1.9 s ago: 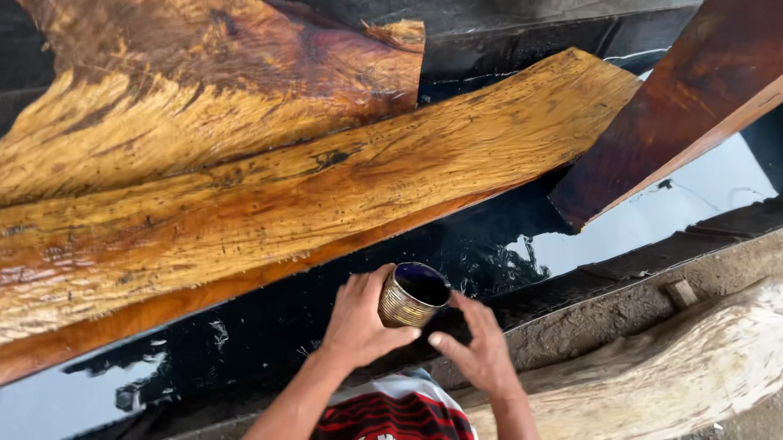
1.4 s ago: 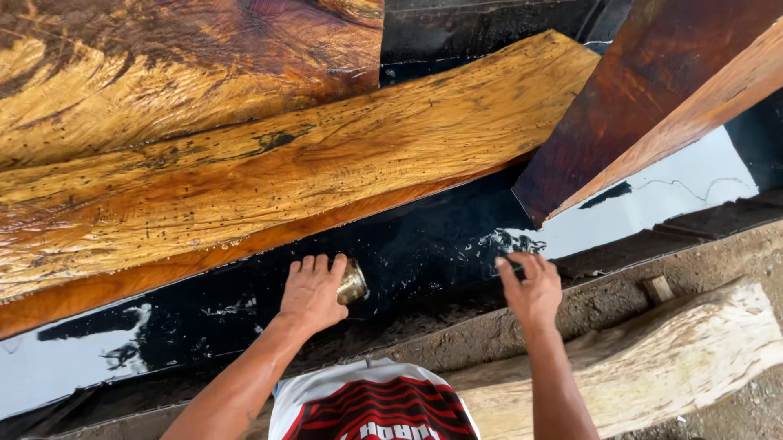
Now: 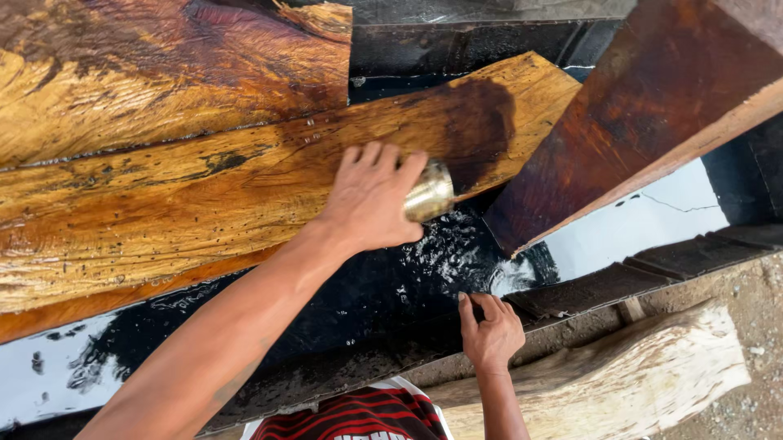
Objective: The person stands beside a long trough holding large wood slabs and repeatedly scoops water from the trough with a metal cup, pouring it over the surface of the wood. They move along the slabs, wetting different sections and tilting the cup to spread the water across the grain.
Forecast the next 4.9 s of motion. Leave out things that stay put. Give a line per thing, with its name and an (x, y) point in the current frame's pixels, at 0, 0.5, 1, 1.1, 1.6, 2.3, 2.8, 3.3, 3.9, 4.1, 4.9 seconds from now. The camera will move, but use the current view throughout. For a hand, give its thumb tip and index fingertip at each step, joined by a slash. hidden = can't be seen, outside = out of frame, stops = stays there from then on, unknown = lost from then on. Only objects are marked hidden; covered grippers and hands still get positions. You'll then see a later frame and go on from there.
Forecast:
ribbed metal can: (426, 192) (485, 168) (360, 216) (343, 250) (250, 323) (356, 319) (348, 266) (229, 230) outside outside (0, 280)
left hand: (409, 235)/(418, 156) (462, 206)/(478, 127) (360, 260)/(333, 178) (345, 291)/(310, 210) (248, 355)/(238, 292) (349, 363)/(330, 282) (286, 336)/(253, 251) (39, 426)/(9, 397) outside outside outside
right hand: (464, 294)/(471, 298) (462, 292)/(471, 297) (464, 294)/(470, 299) (463, 294)/(471, 300) (460, 298)/(468, 301) (368, 355)/(387, 287) (340, 323)/(359, 235) (242, 272)/(240, 189) outside outside (7, 320)/outside

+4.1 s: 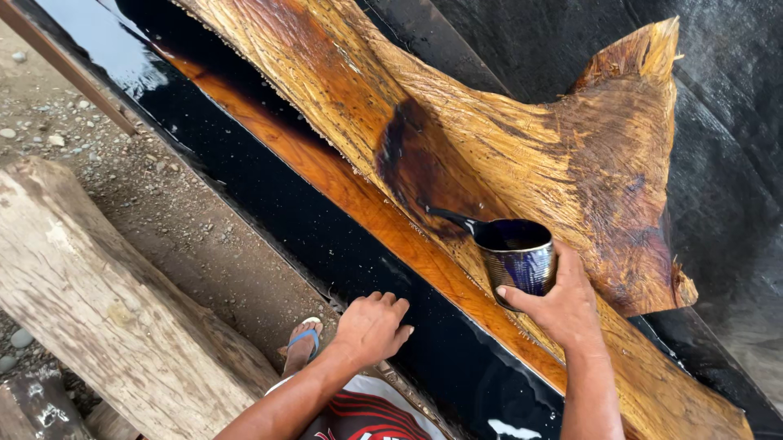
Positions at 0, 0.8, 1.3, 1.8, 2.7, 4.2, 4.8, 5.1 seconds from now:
ribbed metal can: (517, 259) (549, 320) (509, 215) (465, 150) (473, 154) (517, 409) (504, 394) (546, 418)
left hand: (408, 330)/(398, 314) (404, 332)/(393, 318) (405, 329)/(394, 315) (407, 318)/(394, 306) (406, 310)/(398, 297) (364, 258)/(342, 249) (354, 254)/(338, 250) (351, 255)/(335, 249)
right hand: (503, 291)/(552, 243) (536, 342)/(584, 297) (495, 242)/(540, 196) (465, 179)/(484, 125) (477, 182)/(487, 129) outside/(537, 394) (493, 420)/(528, 381) outside/(574, 412)

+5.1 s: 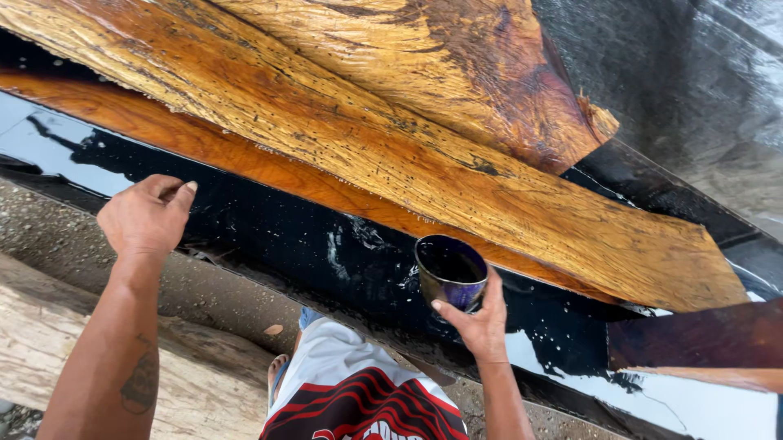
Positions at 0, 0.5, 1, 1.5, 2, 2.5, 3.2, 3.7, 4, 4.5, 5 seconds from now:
ribbed metal can: (451, 275) (507, 272) (484, 262) (410, 217) (361, 181) (456, 229) (592, 304) (521, 326) (494, 318) (490, 300) (517, 257)
right hand: (436, 303)/(479, 260) (484, 296)/(541, 262) (464, 291)/(516, 248) (399, 250)/(438, 193) (352, 215)/(382, 148) (447, 260)/(482, 201) (565, 314)/(636, 295) (510, 351)/(549, 315) (485, 342)/(517, 302) (477, 322)/(515, 287) (504, 282)/(550, 237)

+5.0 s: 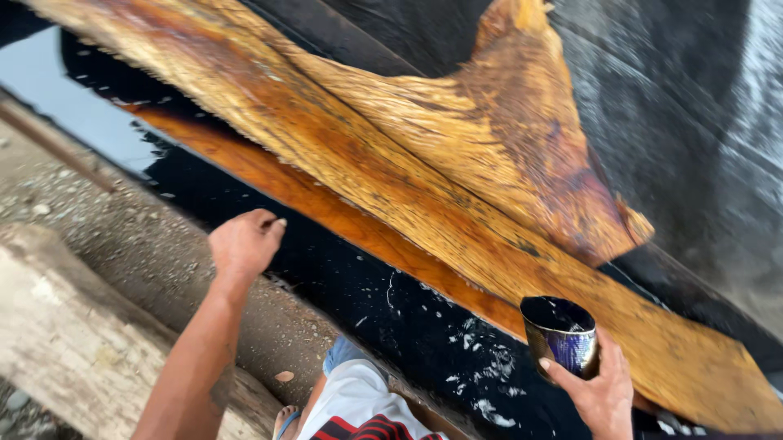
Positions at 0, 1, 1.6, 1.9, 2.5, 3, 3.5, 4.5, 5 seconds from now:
ribbed metal can: (562, 340) (410, 181) (359, 150) (219, 49) (248, 78) (331, 254) (276, 216) (168, 28) outside
left hand: (282, 220)/(273, 221) (277, 213)/(270, 217) (270, 204)/(262, 211) (261, 191)/(253, 198) (257, 207)/(244, 210) (171, 144)/(154, 149) (167, 139)/(156, 147) (155, 127)/(146, 135) (155, 125)/(146, 133)
right hand: (547, 363)/(595, 326) (395, 208)/(432, 157) (355, 167)/(374, 114) (215, 70)/(234, 19) (233, 99)/(273, 57) (330, 276)/(355, 231) (272, 240)/(298, 196) (169, 50)/outside outside

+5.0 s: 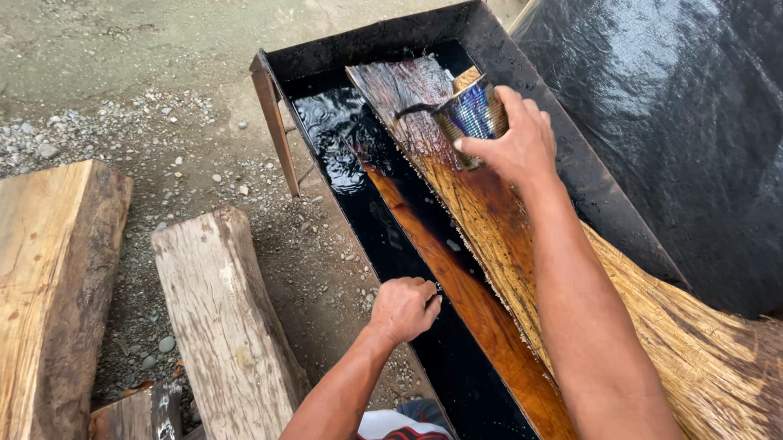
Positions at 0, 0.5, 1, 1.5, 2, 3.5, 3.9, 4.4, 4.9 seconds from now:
ribbed metal can: (471, 120) (551, 275) outside outside outside outside outside outside outside
left hand: (439, 300)/(425, 300) (438, 305)/(425, 307) (432, 315)/(418, 311) (428, 318)/(414, 314) (428, 315)/(415, 311) (433, 316)/(422, 312) stops
right hand: (464, 151)/(499, 93) (542, 304)/(574, 246) outside outside outside outside outside outside outside

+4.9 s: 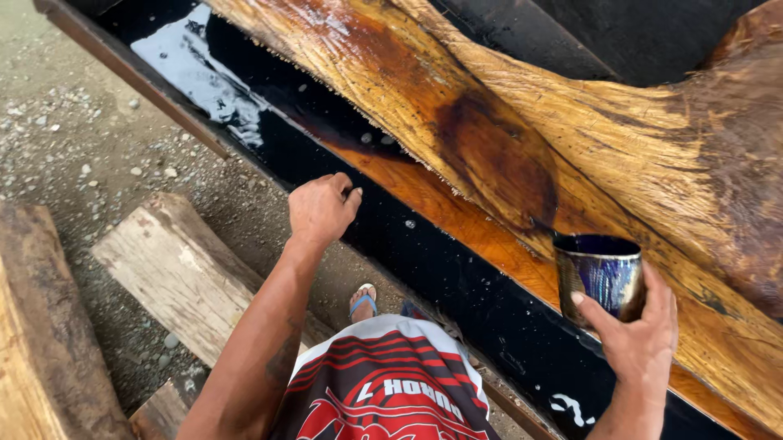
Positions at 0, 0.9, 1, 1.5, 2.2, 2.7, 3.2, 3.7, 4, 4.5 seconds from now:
ribbed metal can: (599, 282) (640, 402) (650, 420) (609, 408) outside (742, 432) outside outside outside outside
left hand: (359, 191)/(346, 193) (432, 243)/(419, 241) (455, 264)/(441, 262) (452, 278)/(436, 278) (448, 275)/(432, 273) (450, 275)/(434, 272) (447, 273)/(431, 273) (432, 271)/(417, 269) (433, 269)/(422, 267) (442, 276)/(427, 274)
right hand: (578, 299)/(646, 265) (629, 426)/(669, 380) outside/(677, 400) (604, 439)/(627, 390) outside outside outside outside outside outside

